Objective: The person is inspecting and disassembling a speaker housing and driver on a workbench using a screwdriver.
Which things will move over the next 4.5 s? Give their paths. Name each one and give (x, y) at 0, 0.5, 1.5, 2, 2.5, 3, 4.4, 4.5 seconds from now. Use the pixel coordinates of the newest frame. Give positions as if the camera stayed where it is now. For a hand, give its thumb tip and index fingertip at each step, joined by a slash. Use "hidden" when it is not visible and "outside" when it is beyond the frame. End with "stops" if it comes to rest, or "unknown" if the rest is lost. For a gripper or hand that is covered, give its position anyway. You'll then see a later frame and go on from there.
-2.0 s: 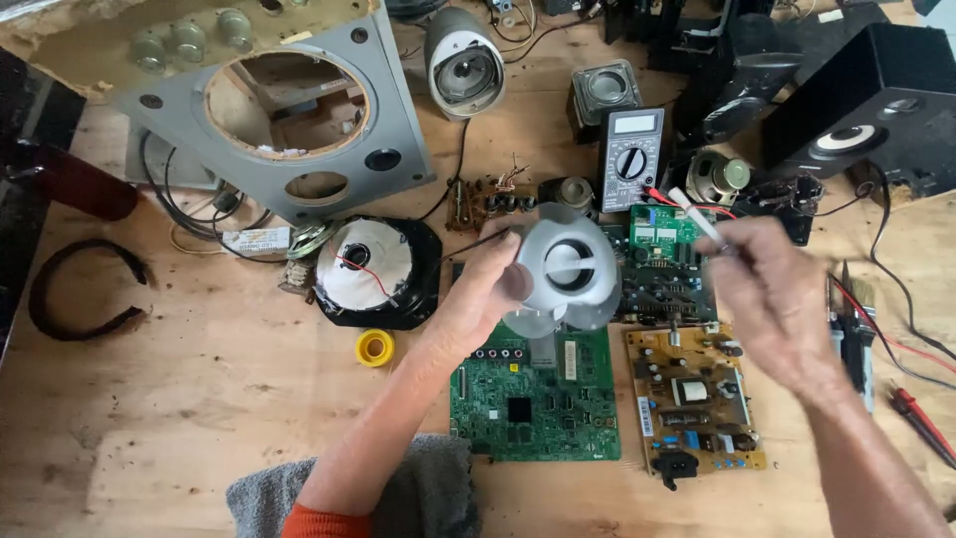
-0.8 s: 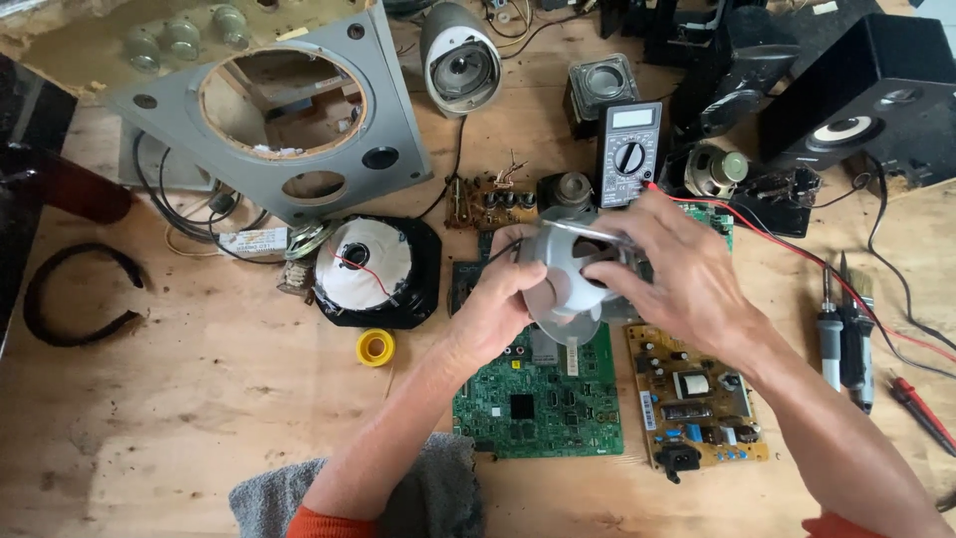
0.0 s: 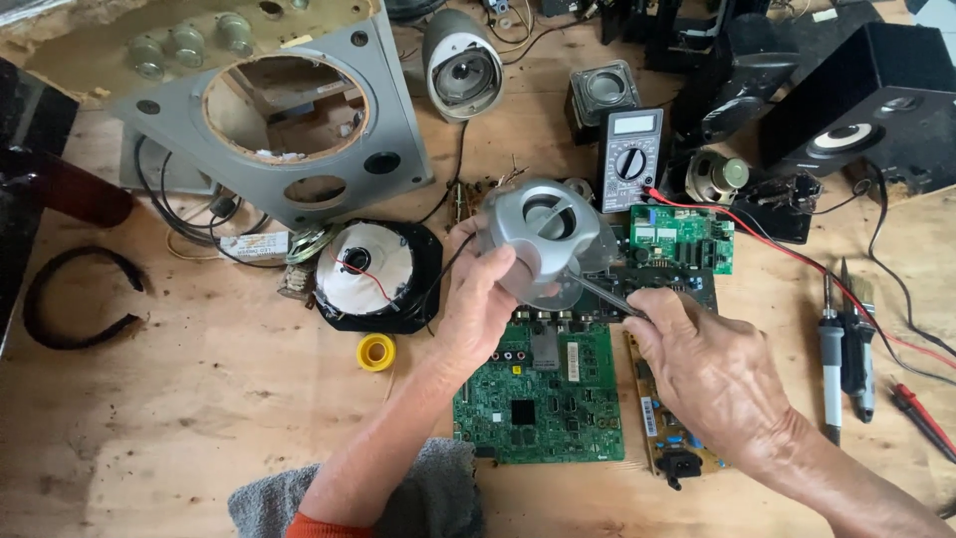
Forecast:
small speaker housing with clear flange and driver: (553, 262) (553, 258) (572, 265) (488, 213) (448, 217) (438, 214) (557, 324) (553, 331)
silver speaker front cover: (544, 229) (543, 225) (641, 212) (711, 141) (545, 119) (529, 125) (536, 145) (536, 145)
thin metal screwdriver: (615, 302) (616, 310) (689, 220) (746, 130) (546, 107) (527, 121) (699, 313) (682, 315)
left hand: (510, 251)/(505, 213) (510, 252)/(515, 213) (531, 258)/(532, 220) (426, 220)/(468, 188) (390, 224)/(405, 174) (377, 222)/(394, 170) (528, 309)/(540, 265) (522, 321)/(533, 274)
right hand: (634, 322)/(638, 305) (636, 329)/(635, 307) (667, 223)/(679, 192) (733, 127)/(741, 117) (549, 119)/(551, 101) (525, 135)/(562, 130) (720, 339)/(684, 320) (705, 340)/(666, 327)

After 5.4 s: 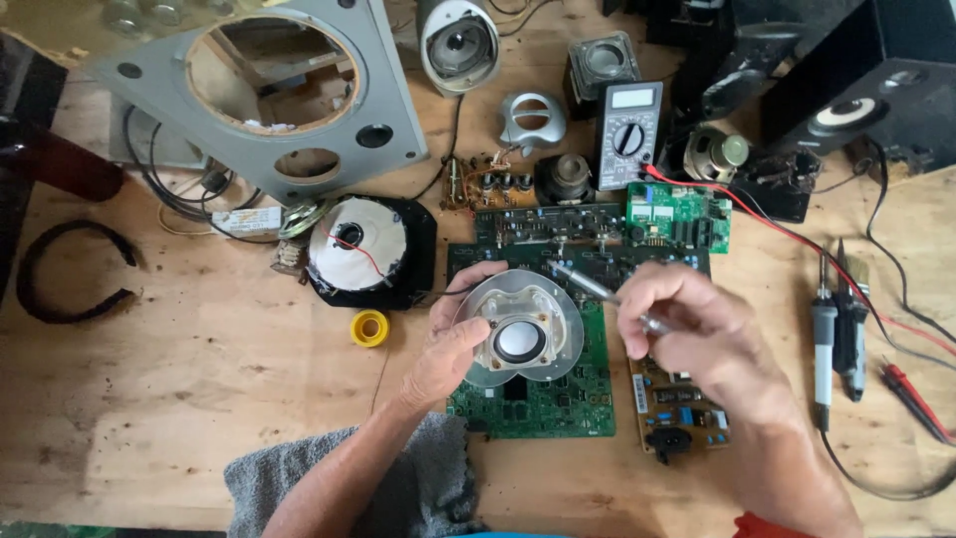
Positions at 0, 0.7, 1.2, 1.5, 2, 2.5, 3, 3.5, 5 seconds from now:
small speaker housing with clear flange and driver: (520, 330) (506, 325) (508, 327) (512, 321) (546, 309) (563, 311) (555, 308) (543, 296) (545, 306)
thin metal screwdriver: (612, 299) (608, 322) (599, 322) (611, 313) (648, 305) (630, 338) (620, 331) (617, 336) (611, 328)
left hand: (488, 322)/(502, 267) (463, 308)/(495, 267) (465, 306)/(496, 266) (472, 306)/(488, 265) (528, 323)/(516, 257) (550, 322)/(536, 256) (548, 323)/(532, 257) (548, 319)/(519, 257) (545, 323)/(522, 263)
right hand: (657, 350)/(633, 329) (624, 332)/(605, 321) (605, 336)/(595, 324) (624, 326)/(606, 303) (667, 338)/(649, 294) (661, 360)/(638, 330) (649, 351)/(626, 324) (630, 358)/(630, 326) (610, 334)/(664, 336)

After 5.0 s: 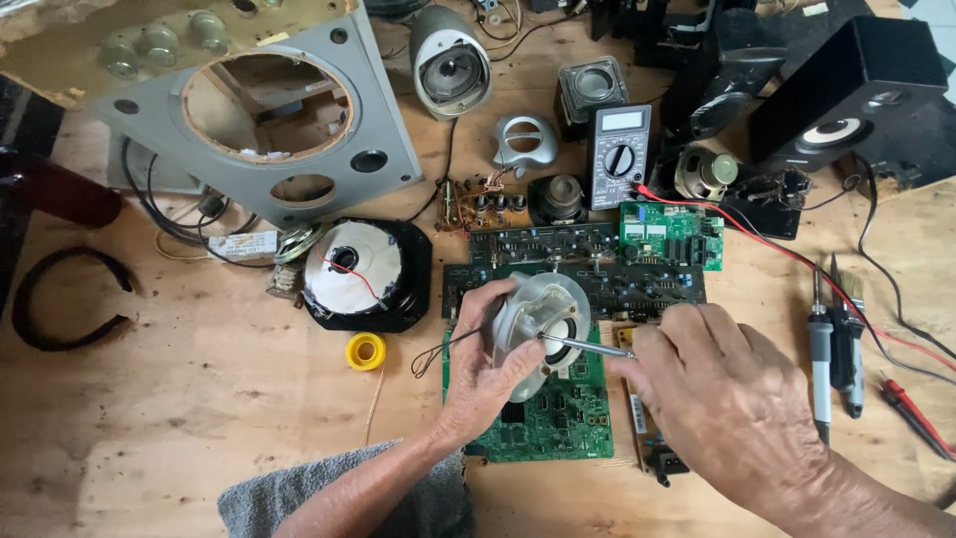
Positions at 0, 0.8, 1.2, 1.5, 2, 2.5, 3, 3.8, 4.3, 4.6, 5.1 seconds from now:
small speaker housing with clear flange and driver: (539, 329) (536, 327) (540, 329) (541, 330) (545, 336) (545, 336) (545, 337) (544, 338) (558, 328) (571, 323) (574, 325)
thin metal screwdriver: (605, 350) (600, 343) (593, 348) (589, 350) (591, 347) (576, 350) (574, 345) (617, 317) (669, 330) (679, 329) (681, 336)
left hand: (540, 346)/(515, 285) (532, 339)/(508, 285) (534, 343)/(514, 288) (531, 341)/(512, 287) (530, 344)/(518, 291) (531, 343)/(519, 290) (533, 343)/(519, 288) (518, 335)/(521, 286) (536, 326)/(526, 280) (552, 327)/(539, 275) (556, 330)/(542, 275)
right hand: (604, 357)/(658, 358) (653, 353)/(644, 335) (649, 346)/(633, 348) (597, 369)/(615, 323) (607, 351)/(648, 353) (577, 382)/(612, 330) (633, 338)/(614, 331) (628, 338)/(635, 302) (676, 342)/(673, 322) (694, 344)/(689, 322) (693, 349)/(687, 329)

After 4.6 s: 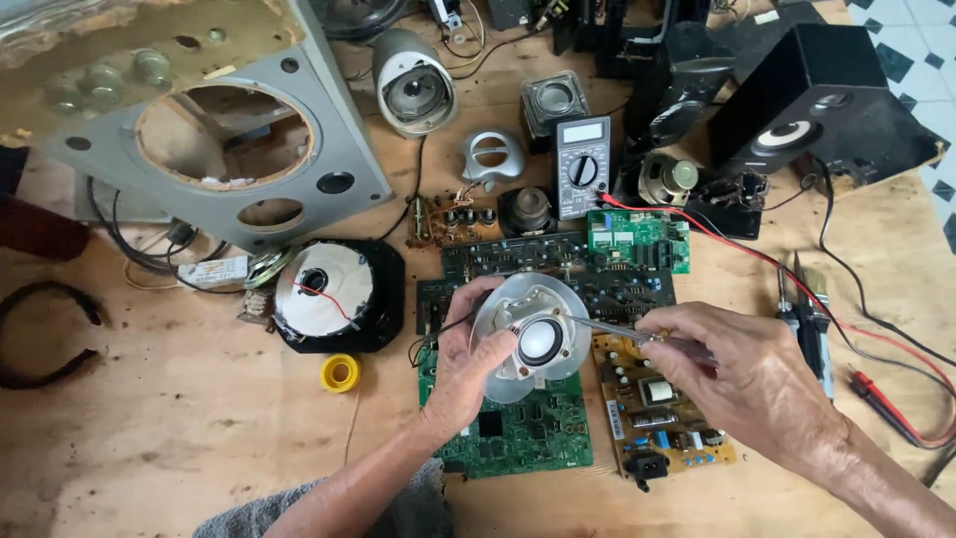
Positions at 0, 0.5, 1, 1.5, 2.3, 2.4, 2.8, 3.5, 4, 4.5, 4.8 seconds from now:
small speaker housing with clear flange and driver: (532, 335) (535, 336) (530, 335) (521, 329) (507, 295) (508, 293) (515, 299) (517, 304) (517, 305) (510, 299) (508, 295)
thin metal screwdriver: (635, 335) (638, 342) (634, 337) (593, 320) (588, 269) (589, 267) (599, 284) (573, 287) (571, 282) (585, 289) (566, 281)
left hand: (511, 339)/(500, 288) (516, 343)/(503, 288) (520, 346)/(501, 291) (507, 333)/(494, 291) (488, 299)/(474, 260) (490, 298)/(473, 256) (498, 303)/(483, 258) (504, 303)/(489, 264) (507, 306)/(491, 263) (498, 300)/(481, 259) (489, 293)/(478, 254)
right hand: (649, 350)/(644, 328) (650, 354)/(643, 334) (644, 351)/(643, 335) (659, 312)/(636, 316) (604, 280)/(642, 261) (609, 274)/(643, 264) (616, 289)/(664, 309) (615, 284)/(615, 273) (650, 282)/(643, 259) (622, 289)/(640, 302) (616, 276)/(591, 267)

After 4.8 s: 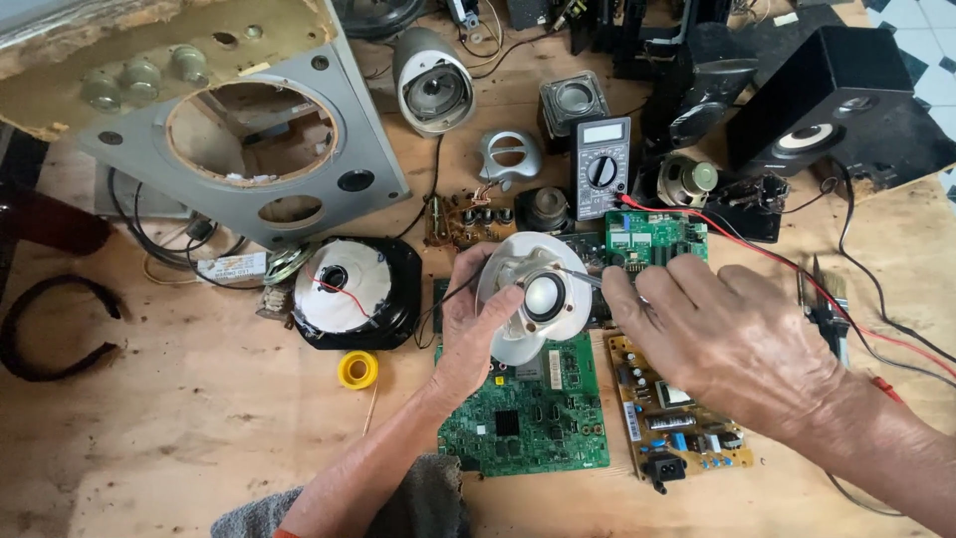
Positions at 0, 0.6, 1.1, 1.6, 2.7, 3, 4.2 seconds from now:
thin metal screwdriver: (597, 281) (599, 278) (606, 278) (597, 277) (605, 276) (560, 306) (531, 294)
left hand: (517, 292)/(504, 252) (519, 296)/(503, 253) (516, 292)/(500, 251) (510, 290)/(500, 248) (510, 291)/(502, 250) (522, 296)/(513, 256) (532, 299)/(529, 262)
right hand: (650, 277)/(624, 268) (692, 258)/(648, 276) (624, 271)/(663, 298) (651, 267)/(639, 279) (621, 293)/(661, 280) (574, 301)/(567, 286) (556, 298)/(563, 290)

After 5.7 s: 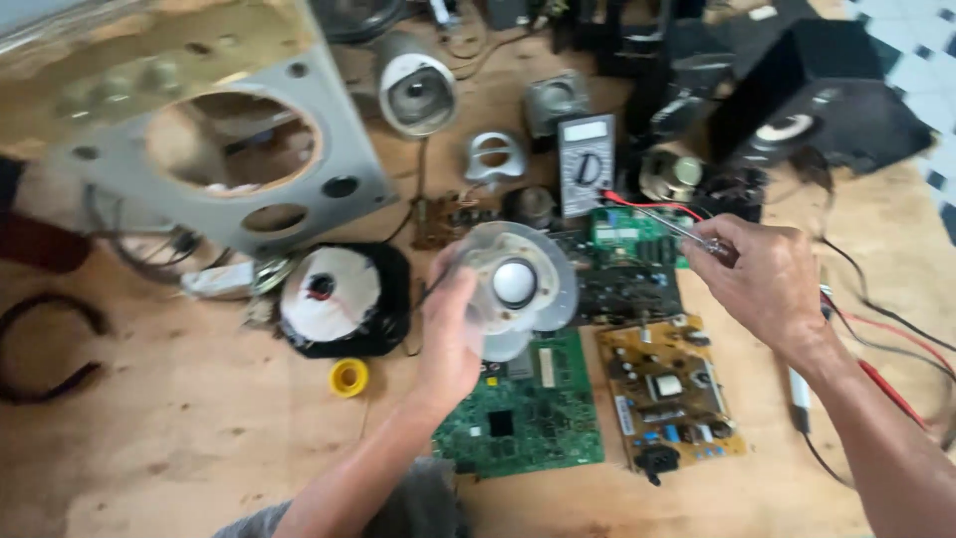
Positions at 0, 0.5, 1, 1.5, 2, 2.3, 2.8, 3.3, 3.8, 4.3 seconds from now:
small speaker housing with clear flange and driver: (511, 284) (532, 281) (543, 284) (550, 293) (552, 294) (553, 301) (534, 291) (538, 291) (550, 295) (552, 296)
thin metal screwdriver: (693, 236) (735, 263) (773, 226) (642, 269) (639, 270) (616, 270) (581, 250) (578, 240) (682, 235) (749, 261)
left hand: (467, 274)/(469, 245) (496, 260)/(493, 239) (505, 263)/(506, 241) (529, 281)/(515, 241) (541, 296)/(516, 242) (557, 305)/(522, 251) (549, 308)/(498, 257) (554, 297)/(508, 252) (539, 285)/(513, 247) (531, 290)/(514, 254)
right hand: (690, 244)/(698, 237) (722, 270)/(729, 261) (758, 256)/(752, 246) (650, 292)/(646, 275) (669, 280)/(648, 290) (597, 276)/(608, 276) (571, 256)/(593, 275) (568, 254)/(588, 259) (680, 246)/(685, 239) (740, 269)/(749, 263)

